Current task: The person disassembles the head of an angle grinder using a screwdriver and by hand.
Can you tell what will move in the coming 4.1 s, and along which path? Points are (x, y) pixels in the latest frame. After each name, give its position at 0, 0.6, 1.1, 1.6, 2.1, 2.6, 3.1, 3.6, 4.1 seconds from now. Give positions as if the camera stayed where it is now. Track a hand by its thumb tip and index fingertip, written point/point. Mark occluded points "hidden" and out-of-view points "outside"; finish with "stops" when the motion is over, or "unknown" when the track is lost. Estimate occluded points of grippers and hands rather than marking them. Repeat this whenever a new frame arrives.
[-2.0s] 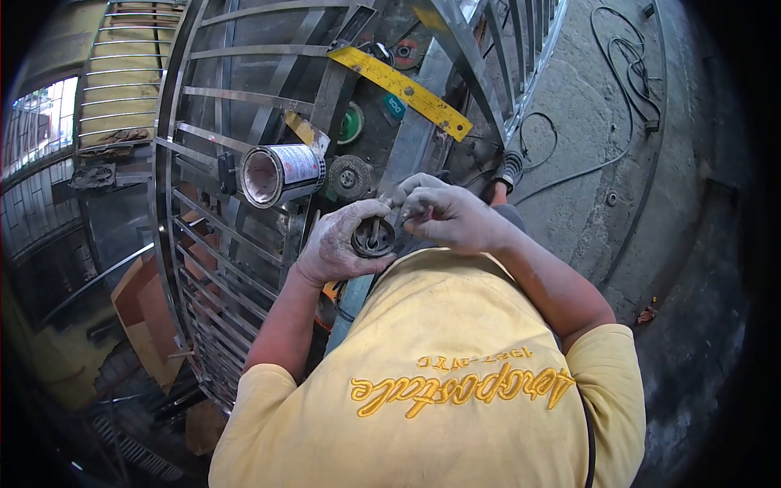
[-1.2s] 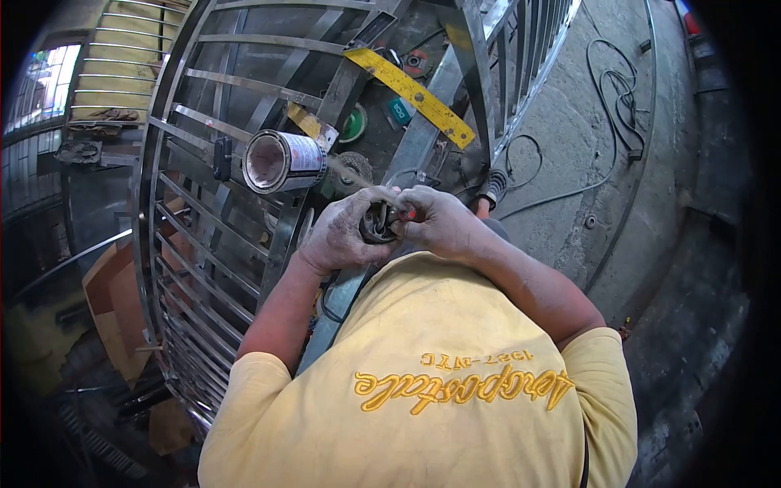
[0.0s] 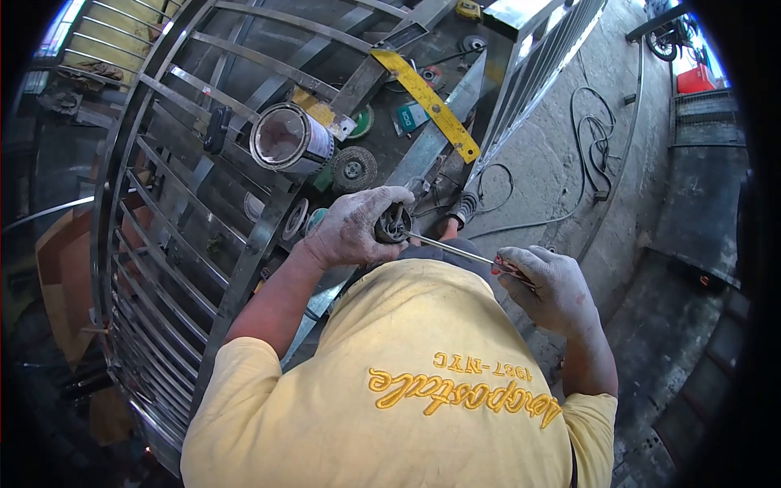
red-handled screwdrivers: (482, 260) (481, 258) (479, 252) (482, 247) (484, 250) (483, 246) (490, 235) (604, 164) (499, 212)
right hand: (506, 280)/(504, 255) (505, 278)/(503, 254) (503, 272)/(502, 252) (507, 265)/(506, 245) (508, 268)/(506, 247) (518, 266)/(504, 242) (527, 252)/(512, 231) (578, 211)/(599, 177) (505, 236)/(511, 220)

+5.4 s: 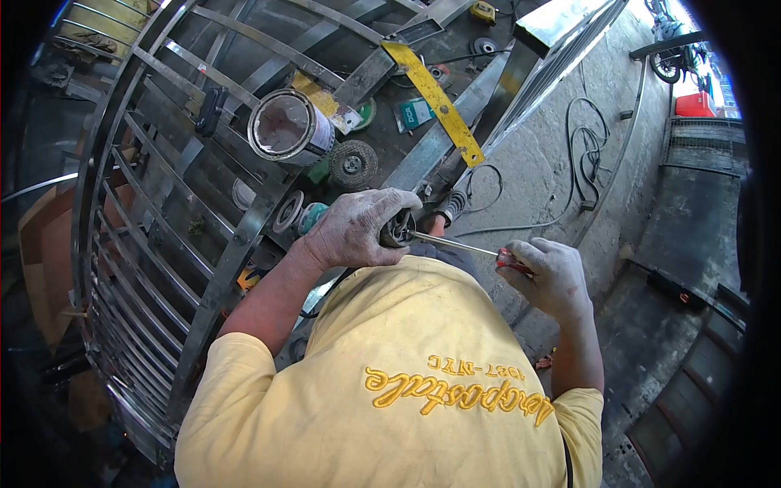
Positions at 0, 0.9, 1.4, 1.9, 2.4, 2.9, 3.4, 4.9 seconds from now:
green and black angle grinder: (382, 228) (384, 228) (384, 229) (388, 229) (392, 230) (390, 232) (389, 236) (357, 231)
red-handled screwdrivers: (489, 254) (491, 220) (491, 223) (497, 224) (489, 224) (489, 210) (485, 229) (480, 237)
left hand: (403, 253)/(416, 203) (409, 255)/(417, 203) (406, 255)/(416, 203) (407, 254)/(417, 203) (407, 255)/(418, 208) (407, 259)/(417, 211) (407, 261)/(418, 215) (377, 251)/(365, 219)
right hand: (504, 271)/(511, 252) (550, 212)/(547, 195) (543, 202)/(543, 197) (548, 223)/(548, 206) (522, 234)/(517, 201) (516, 217)/(510, 189) (517, 232)/(505, 211) (493, 254)/(503, 239)

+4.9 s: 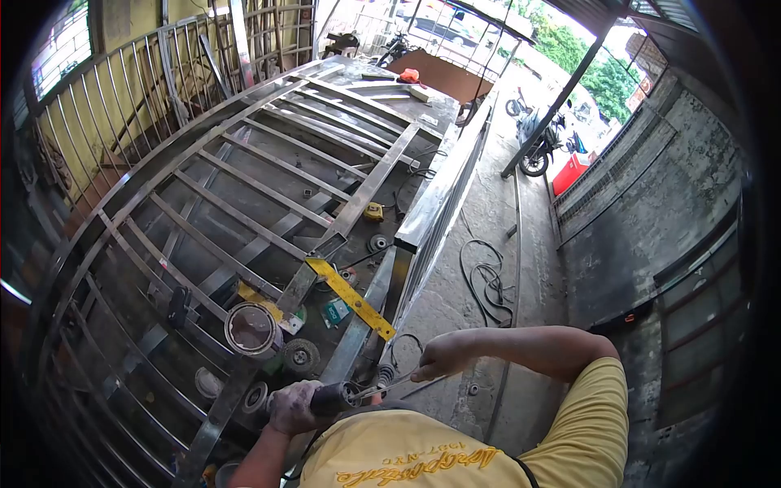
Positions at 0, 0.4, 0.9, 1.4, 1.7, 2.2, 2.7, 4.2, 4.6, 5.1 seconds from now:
red-handled screwdrivers: (408, 378) (406, 378) (407, 381) (407, 382) (406, 377) (406, 370) (406, 371) (405, 373) (404, 372) (419, 362)
right hand: (420, 384)/(425, 375) (417, 379)/(426, 366) (419, 387)/(436, 372) (415, 390)/(435, 379) (414, 381)/(421, 361) (415, 373)/(418, 349) (411, 375)/(420, 355) (407, 371)/(423, 375) (415, 376)/(433, 362) (431, 363)/(442, 355)

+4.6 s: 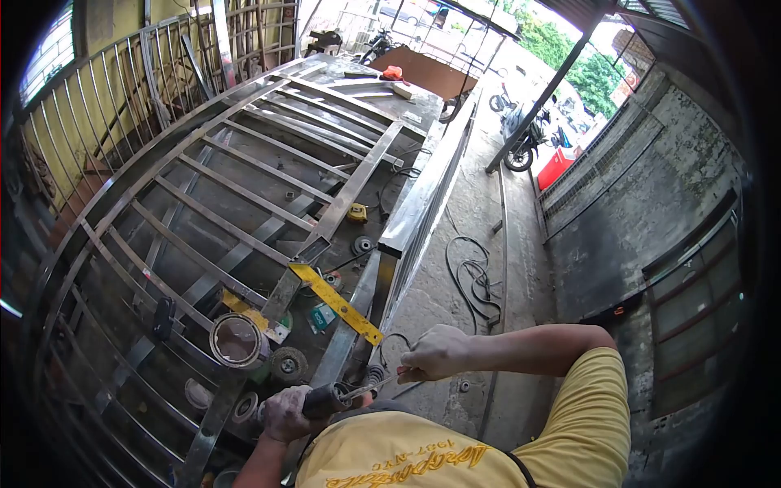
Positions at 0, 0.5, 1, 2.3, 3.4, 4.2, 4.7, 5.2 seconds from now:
red-handled screwdrivers: (393, 379) (408, 369) (395, 382) (386, 370) (383, 366) (385, 380) stops
right hand: (404, 384)/(423, 368) (420, 370)/(431, 361) (410, 387)/(418, 375) (402, 373)/(396, 351) (394, 371)/(396, 346) (381, 379)/(410, 375) (386, 380)/(405, 374) (393, 382)/(397, 367)

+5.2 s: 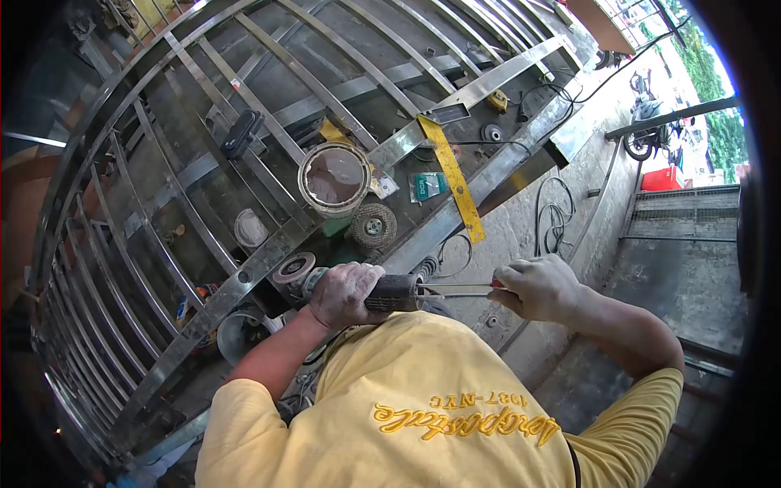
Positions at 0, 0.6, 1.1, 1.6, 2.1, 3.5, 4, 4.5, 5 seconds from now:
green and black angle grinder: (375, 292) (376, 290) (375, 290) (375, 291) (373, 297) (616, 335) (635, 416) (628, 404) (617, 389)
black power cord: hidden hidden hidden hidden hidden (564, 339) (552, 368) (626, 370) (589, 338)
left hand: (389, 310)/(381, 273) (391, 309)/(381, 271) (390, 308)/(379, 272) (390, 312)/(380, 273) (385, 313)/(378, 278) (537, 384)/(565, 353) (448, 323)/(436, 314) (611, 346)/(608, 334) (525, 319)/(515, 302)
right hand: (494, 300)/(503, 284) (487, 294)/(507, 286) (488, 288)/(497, 267) (484, 286)/(502, 276) (478, 282)/(493, 301) (634, 349)/(624, 309) (647, 432)/(658, 408) (632, 420)/(644, 390) (621, 396)/(626, 379)

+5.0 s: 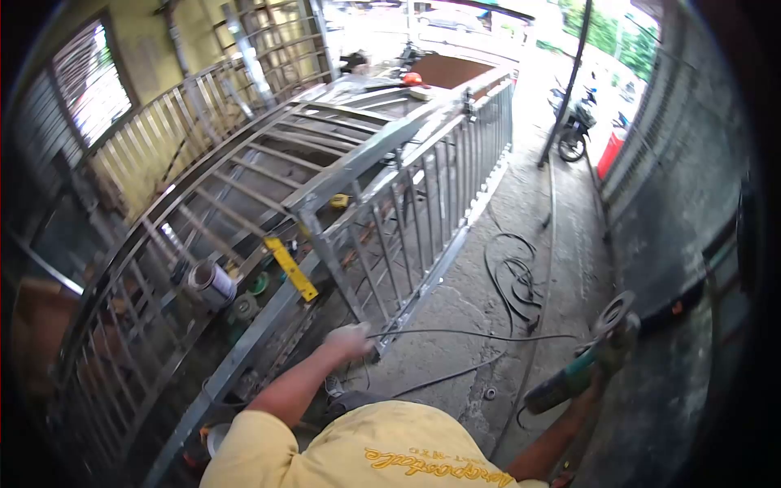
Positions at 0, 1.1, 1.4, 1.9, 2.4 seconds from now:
green and black angle grinder: (583, 367) (523, 367) (539, 360) (607, 364) (569, 374)
black power cord: (464, 333) (481, 362) (460, 326) (460, 396) (499, 330)
left hand: (373, 345)/(364, 335) (459, 401)/(464, 397) (419, 334)/(407, 336) (362, 395)/(358, 391) (446, 334)/(429, 326)
right hand: (594, 370)/(593, 347) (552, 366)/(527, 333) (550, 356)/(524, 322) (563, 357)/(543, 326) (596, 389)/(578, 345)

